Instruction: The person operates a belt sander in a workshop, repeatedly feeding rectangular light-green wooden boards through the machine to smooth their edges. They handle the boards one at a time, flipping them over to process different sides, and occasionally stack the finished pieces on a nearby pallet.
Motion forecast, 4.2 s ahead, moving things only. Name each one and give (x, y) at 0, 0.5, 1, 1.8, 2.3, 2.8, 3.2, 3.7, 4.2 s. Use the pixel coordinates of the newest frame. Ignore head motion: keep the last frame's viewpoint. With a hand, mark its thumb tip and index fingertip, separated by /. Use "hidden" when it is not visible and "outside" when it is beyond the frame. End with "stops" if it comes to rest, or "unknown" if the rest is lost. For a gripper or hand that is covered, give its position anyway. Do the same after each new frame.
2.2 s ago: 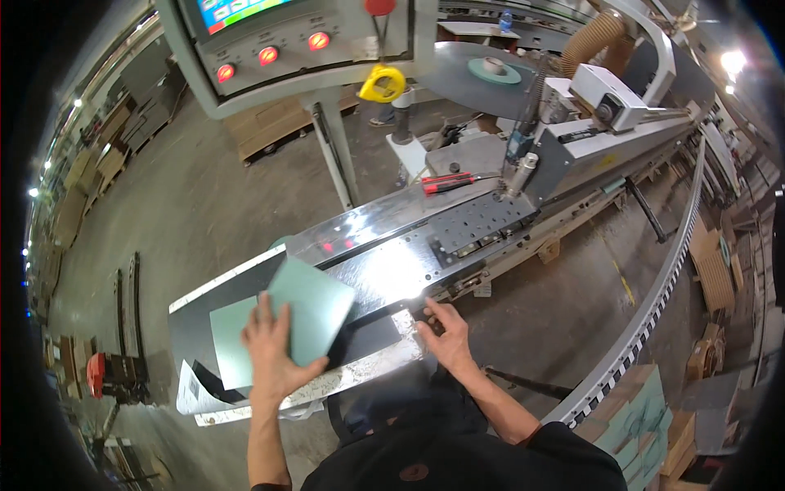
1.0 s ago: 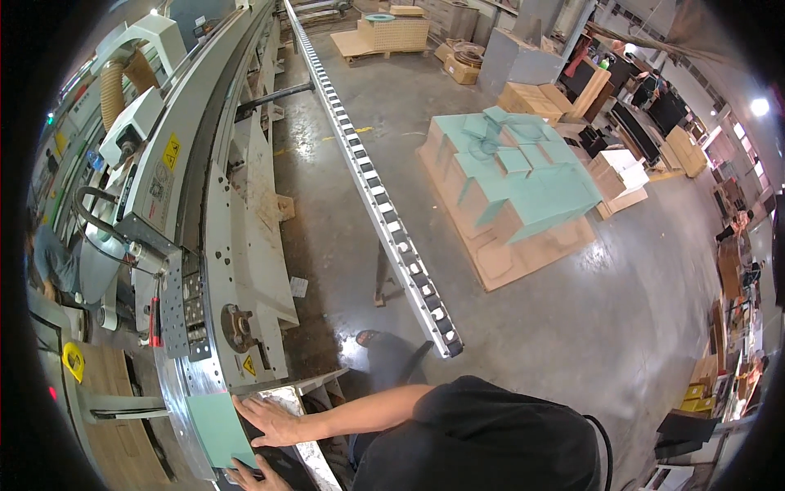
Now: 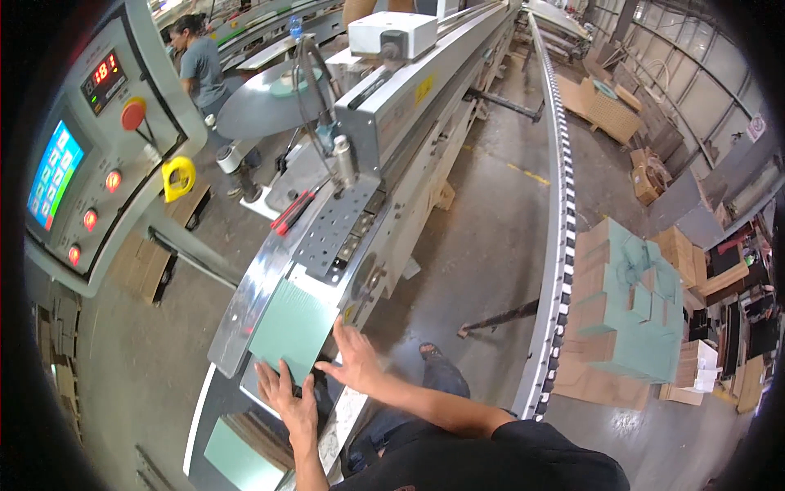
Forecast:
light-green wooden board: (292, 331) (322, 285) (385, 212) (434, 150) hidden hidden hidden hidden hidden
light-green wooden board: (242, 458) (242, 458) (242, 458) (242, 458) (248, 456) (283, 385) (290, 341) stops
left hand: (308, 381)/(280, 363) (337, 329)/(309, 310) (355, 255)/(336, 244) (289, 376)/(262, 361) (274, 447)/(229, 455) (329, 405)/(282, 368) (321, 374)/(291, 341) (306, 389)/(274, 373) (307, 389)/(277, 374)
right hand: (318, 366)/(342, 314) (348, 312)/(369, 260) (367, 250)/(392, 202) (388, 309)/(387, 288) (362, 350)/(349, 333) (359, 357)/(349, 335) (343, 366)/(339, 331) (316, 380)/(332, 328) (313, 380)/(334, 328)

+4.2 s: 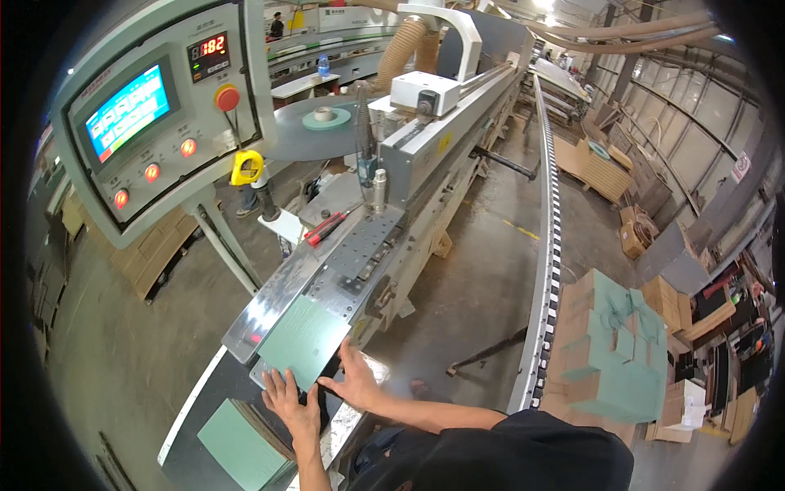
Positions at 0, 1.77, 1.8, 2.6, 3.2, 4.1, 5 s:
light-green wooden board: (303, 341) (414, 225) (418, 219) hidden hidden hidden hidden
light-green wooden board: (242, 447) (242, 447) (242, 447) (241, 441) (258, 396) (304, 334) (324, 306)
left hand: (312, 390)/(286, 370) (409, 273)/(394, 257) (410, 280)/(394, 262) (276, 442)/(224, 459) (301, 434)/(246, 402) (314, 388)/(286, 367) (320, 377)/(296, 352)
right hand: (321, 380)/(348, 333) (414, 246)/(418, 220) (418, 245)/(419, 222) (505, 283)/(515, 196) (506, 355)/(548, 315) (326, 381)/(346, 334) (333, 367)/(356, 321)

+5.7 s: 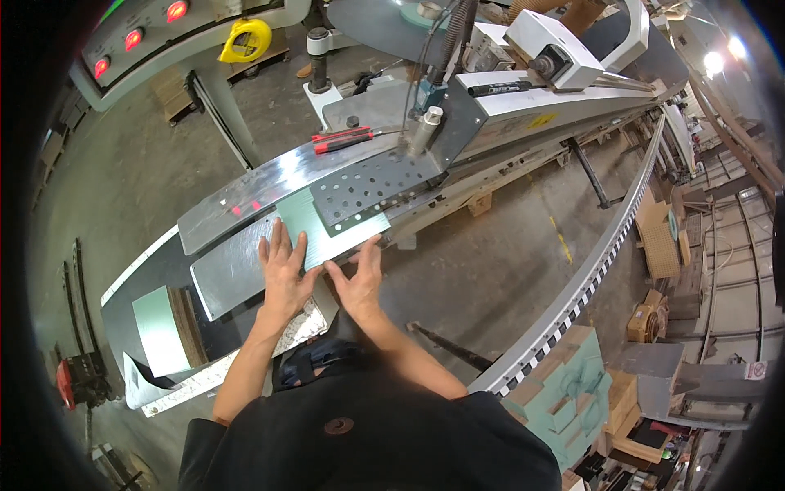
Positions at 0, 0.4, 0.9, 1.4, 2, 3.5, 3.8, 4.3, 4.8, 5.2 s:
light-green wooden board: (326, 228) (433, 195) (500, 187) (500, 187) hidden hidden hidden hidden hidden hidden
light-green wooden board: (161, 331) (161, 331) (161, 331) (168, 323) (189, 310) (255, 257) (271, 247) (338, 227) (418, 207) (463, 182)
left hand: (315, 270)/(302, 234) (379, 237)/(370, 216) (398, 258)/(396, 233) (187, 318)/(147, 310) (227, 331)/(187, 282) (250, 304)/(233, 275) (265, 294)/(249, 265) (330, 262)/(316, 231) (397, 225)/(387, 203) (401, 259)/(400, 234)
right hand: (329, 263)/(380, 231) (390, 231)/(438, 201) (451, 212)/(474, 199) (364, 266)/(373, 246) (344, 295)/(349, 274) (266, 301)/(299, 272) (281, 291)/(319, 262) (344, 257)/(388, 224) (406, 225)/(446, 195) (435, 225)/(457, 207)

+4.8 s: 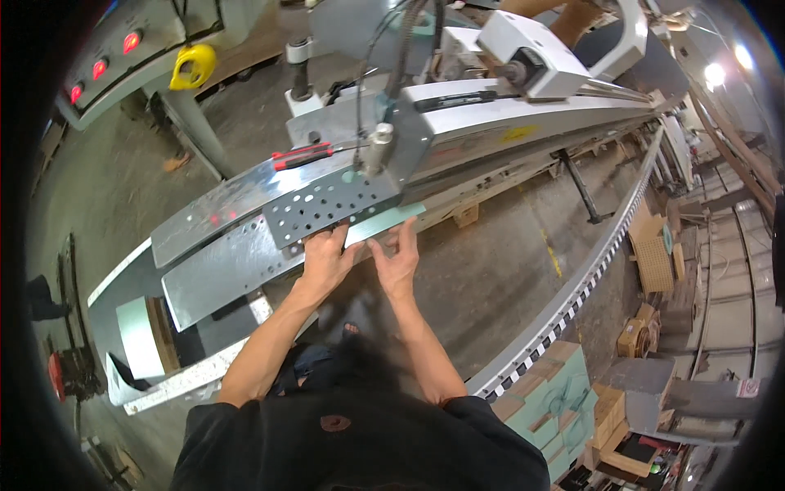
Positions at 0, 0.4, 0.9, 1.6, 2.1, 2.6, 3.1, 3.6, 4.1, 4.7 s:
light-green wooden board: (380, 225) (430, 197) hidden hidden hidden hidden hidden hidden hidden hidden
light-green wooden board: (140, 338) (140, 338) (140, 338) (138, 323) (216, 278) (212, 278) (214, 278) (213, 278) (261, 252) (379, 223)
left hand: (357, 244)/(347, 220) (355, 281)/(354, 256) (165, 335)/(128, 330) (177, 345)/(137, 312) (231, 313)/(222, 267) (217, 316)/(201, 283) (216, 313)/(202, 284) (216, 315)/(202, 287) (265, 296)/(252, 265) (356, 244)/(349, 219)
right hand: (368, 242)/(411, 211) (399, 243)/(425, 224) (302, 304)/(301, 284) (282, 334)/(280, 313) (265, 325)/(269, 300) (232, 315)/(260, 286) (230, 316)/(262, 286) (233, 316)/(261, 287) (286, 291)/(315, 258) (382, 241)/(410, 212)

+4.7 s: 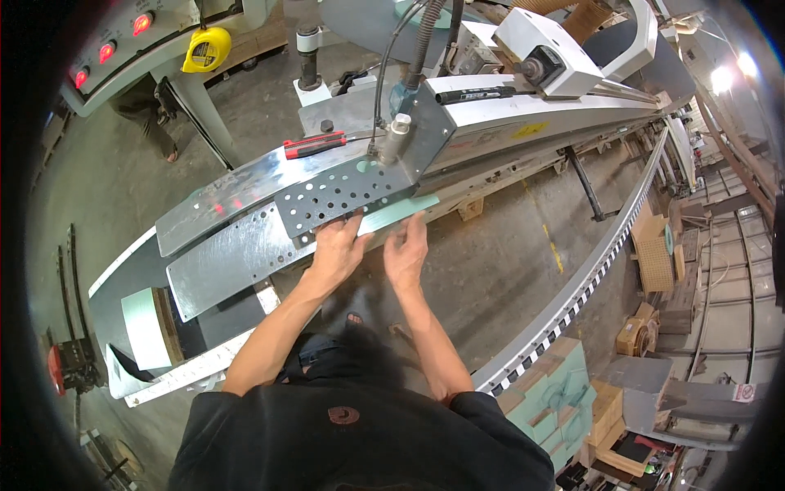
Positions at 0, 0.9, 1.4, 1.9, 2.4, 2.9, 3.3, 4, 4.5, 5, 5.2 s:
light-green wooden board: (392, 215) (485, 186) hidden hidden hidden hidden hidden hidden hidden hidden hidden
light-green wooden board: (146, 329) (151, 323) (137, 325) (204, 293) (193, 290) (194, 297) (194, 295) (230, 267) (360, 212) (347, 297) (347, 297)
left hand: (367, 236)/(361, 210) (178, 333)/(138, 323) (177, 336)/(135, 308) (246, 311)/(234, 261) (228, 301)/(206, 269) (216, 309)/(197, 281) (215, 306)/(202, 281) (276, 282)/(265, 251) (356, 246)/(351, 222) (304, 290)/(293, 267) (180, 316)/(145, 305)
right hand: (393, 233)/(422, 205) (334, 276)/(337, 256) (318, 294)/(323, 273) (296, 315)/(298, 293) (241, 311)/(265, 278) (234, 307)/(266, 280) (230, 310)/(265, 280) (292, 279)/(336, 246) (371, 241)/(413, 209) (403, 242)/(422, 222) (361, 268)/(376, 246)

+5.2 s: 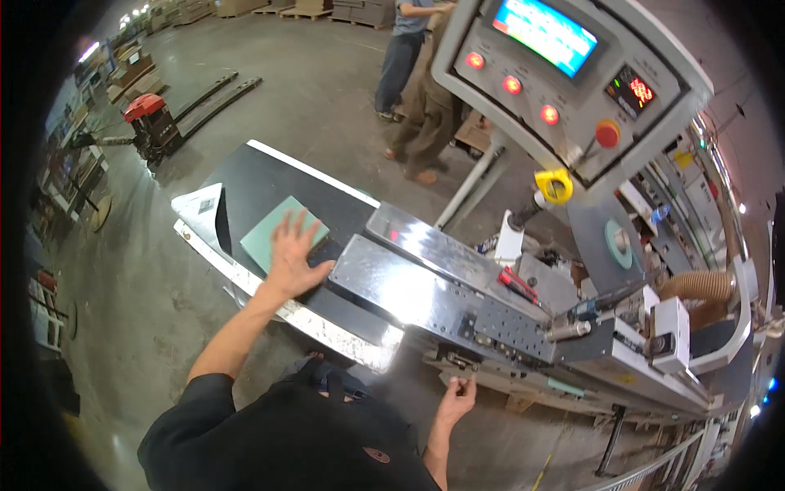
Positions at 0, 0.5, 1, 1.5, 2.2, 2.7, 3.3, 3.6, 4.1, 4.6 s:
light-green wooden board: (282, 236) (292, 237) (331, 240) (401, 286) (399, 284) (398, 282) (454, 311) (494, 351) (536, 372) (611, 402)
left hand: (331, 268)/(319, 227) (300, 273)/(287, 221) (319, 286)/(334, 230) (380, 314)/(405, 285) (366, 298)/(379, 261) (357, 300)/(370, 268) (411, 332)/(427, 302) (457, 353)/(471, 329) (504, 375)/(515, 354) (317, 264)/(304, 230)
right hand: (455, 377)/(475, 373) (421, 351)/(438, 341) (419, 369)/(438, 362) (398, 353)/(425, 346) (371, 311)/(414, 323) (370, 312)/(415, 325) (424, 341)/(467, 350) (467, 360)/(502, 365) (517, 376)/(542, 381) (453, 384)/(470, 378)

